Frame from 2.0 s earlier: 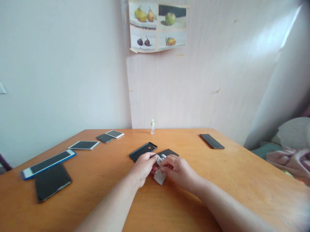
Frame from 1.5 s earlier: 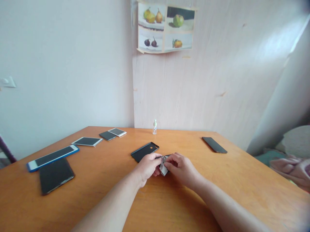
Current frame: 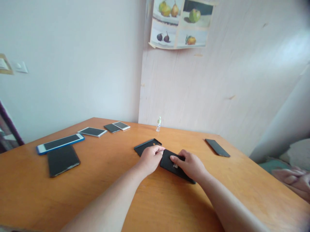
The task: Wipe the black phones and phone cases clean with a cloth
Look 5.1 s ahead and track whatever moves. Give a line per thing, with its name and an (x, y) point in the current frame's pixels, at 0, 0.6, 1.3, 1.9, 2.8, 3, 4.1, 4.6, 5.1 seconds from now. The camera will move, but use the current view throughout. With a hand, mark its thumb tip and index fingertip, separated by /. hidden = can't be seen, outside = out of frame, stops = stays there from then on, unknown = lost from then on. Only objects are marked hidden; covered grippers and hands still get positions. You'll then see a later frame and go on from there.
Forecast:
black smartphone: (176, 166) (176, 168) (181, 161) (172, 158) (169, 156) (170, 160) (172, 163) stops
small white cloth: hidden hidden (163, 156) (152, 146) (167, 163) (177, 158) (178, 157) (182, 153) (183, 154)
left hand: (163, 153)/(166, 151) (163, 153)/(165, 154) (165, 157)/(166, 153) (154, 150)/(153, 144) (169, 155)/(167, 152) (165, 157)/(163, 149) (170, 176)/(164, 163) (170, 175)/(165, 156) (171, 175)/(165, 156)
right hand: (173, 157)/(179, 162) (171, 159)/(178, 163) (178, 153)/(183, 157) (174, 160)/(173, 159) (170, 162)/(167, 161) (180, 156)/(176, 156) (180, 158)/(177, 155) (180, 158)/(178, 154) (181, 163)/(177, 160)

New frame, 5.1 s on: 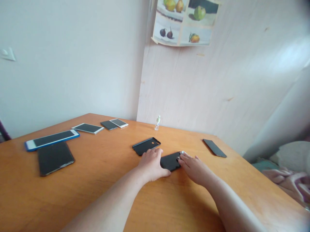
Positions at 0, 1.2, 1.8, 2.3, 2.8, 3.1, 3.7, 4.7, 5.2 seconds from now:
small white cloth: (182, 154) (167, 163) (176, 155) (170, 152) (172, 156) (173, 159) (170, 173) (166, 158) (165, 155)
left hand: (170, 175)/(164, 156) (168, 173)/(163, 157) (168, 174)/(163, 153) (167, 174)/(161, 147) (168, 174)/(162, 148) (168, 175)/(163, 151) (168, 176)/(164, 154) (167, 174)/(164, 155) (166, 173)/(164, 153)
right hand: (180, 162)/(176, 160) (171, 172)/(162, 169) (174, 162)/(169, 160) (171, 160)/(166, 155) (172, 166)/(167, 160) (176, 169)/(171, 173) (173, 169)/(169, 171) (171, 165)/(163, 162) (168, 165)/(161, 158)

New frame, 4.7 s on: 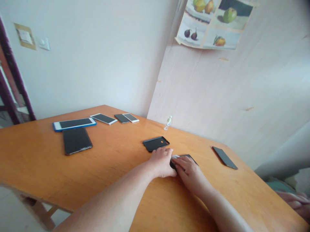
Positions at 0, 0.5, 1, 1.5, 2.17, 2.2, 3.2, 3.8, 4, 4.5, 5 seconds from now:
black smartphone: (183, 162) (185, 161) (183, 161) (182, 161) (180, 162) (180, 162) (182, 160) (189, 157) (189, 158) (203, 156) (204, 156)
black phone case: (156, 144) (156, 144) (156, 144) (156, 144) (156, 144) (156, 144) (156, 144) (156, 144) (156, 144) (158, 142) (178, 161)
small white cloth: (175, 157) (174, 154) (175, 157) (175, 162) (189, 158) (192, 159) (198, 158) (179, 164) (178, 159) (184, 158) (190, 158)
left hand: (175, 174)/(173, 155) (174, 173)/(173, 152) (177, 173)/(173, 154) (176, 172)/(173, 157) (174, 172)/(172, 158) (173, 172)/(172, 158) (171, 169)/(172, 153) (175, 168)/(177, 155) (167, 149)/(169, 145) (155, 148)/(149, 136) (175, 170)/(172, 151)
right hand: (179, 166)/(171, 161) (176, 165)/(170, 157) (179, 169)/(173, 160) (181, 176)/(174, 164) (189, 168)/(185, 160) (191, 167)/(188, 160) (194, 163)/(189, 162) (185, 164)/(180, 166) (177, 171)/(176, 163) (195, 163)/(194, 159) (195, 157)/(193, 158)

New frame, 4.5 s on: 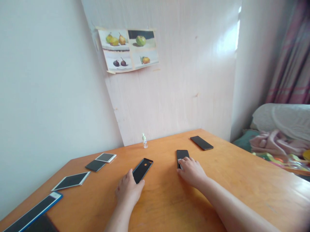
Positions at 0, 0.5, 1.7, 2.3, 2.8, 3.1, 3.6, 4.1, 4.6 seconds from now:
black phone case: (141, 171) (164, 180) (165, 183) (166, 178) (165, 182) (165, 184) (166, 180) (166, 183) (165, 183)
small white cloth: (168, 174) (173, 170) (160, 181) (162, 186) (164, 181) (170, 171) (160, 183) (173, 168) (170, 181)
left hand: (140, 180)/(130, 170) (164, 193)/(156, 173) (166, 202)/(155, 171) (164, 202)/(155, 172) (164, 201)/(156, 173) (163, 199)/(157, 173) (163, 200)/(156, 172) (165, 201)/(156, 172) (164, 202)/(158, 174)
right hand: (180, 170)/(179, 165) (176, 167)/(175, 168) (158, 185)/(160, 186) (164, 189)/(165, 191) (170, 184)/(168, 184) (176, 171)/(174, 171) (162, 185)/(158, 185) (178, 166)/(176, 165) (175, 180)/(174, 181)

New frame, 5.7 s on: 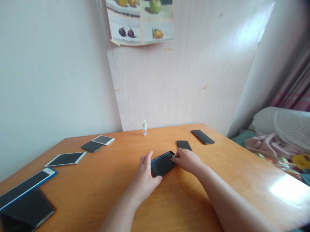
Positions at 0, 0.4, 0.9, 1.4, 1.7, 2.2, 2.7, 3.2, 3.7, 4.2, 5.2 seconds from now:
black phone case: (163, 164) (165, 169) (164, 162) (167, 163) (170, 158) (158, 152) (152, 154) (146, 144) (158, 158) (150, 146) (161, 170)
small white cloth: (174, 159) (173, 159) (167, 163) (164, 158) (158, 166) (178, 143) (179, 140) (178, 139) (179, 141) (178, 141) (169, 165)
left hand: (158, 176)/(152, 153) (153, 170)/(151, 163) (153, 164)/(153, 159) (156, 164)/(159, 163) (155, 164)/(157, 162) (146, 158)/(146, 154) (139, 159)/(142, 157) (133, 157)/(136, 155) (141, 163)/(145, 163) (144, 158)/(141, 157) (163, 185)/(157, 166)
right hand: (176, 158)/(178, 159) (176, 160)/(178, 160) (170, 167)/(172, 168) (169, 159)/(168, 161) (162, 170)/(163, 170) (179, 143)/(180, 147) (180, 142)/(180, 144) (180, 141)/(180, 144) (179, 142)/(180, 145) (181, 142)/(181, 145) (167, 161)/(167, 161)

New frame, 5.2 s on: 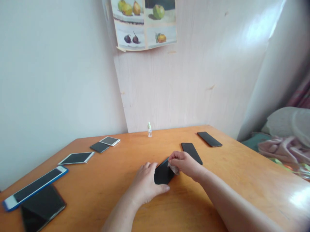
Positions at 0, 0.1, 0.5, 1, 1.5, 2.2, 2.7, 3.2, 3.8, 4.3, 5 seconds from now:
black phone case: (164, 172) (162, 174) (162, 183) (162, 183) (162, 183) (162, 183) (162, 183) (162, 183) (162, 183) (167, 178) (171, 177)
small white cloth: (173, 167) (171, 169) (161, 170) (161, 171) (163, 169) (167, 162) (158, 166) (164, 165) (168, 152) (174, 159) (176, 156)
left hand: (166, 187)/(161, 167) (167, 180)/(161, 165) (162, 162)/(161, 167) (159, 159)/(159, 169) (166, 164)/(164, 168) (164, 165)/(160, 157) (161, 162)/(161, 163) (163, 166)/(160, 163) (159, 163)/(157, 165) (170, 195)/(164, 170) (172, 194)/(163, 164)
right hand: (170, 163)/(170, 163) (169, 162)/(169, 161) (164, 167)/(164, 162) (160, 166)/(164, 169) (164, 160)/(169, 168) (174, 154)/(172, 154) (161, 163)/(159, 164) (165, 158)/(167, 160) (169, 153)/(170, 157) (177, 160)/(178, 162) (177, 156)/(179, 159)

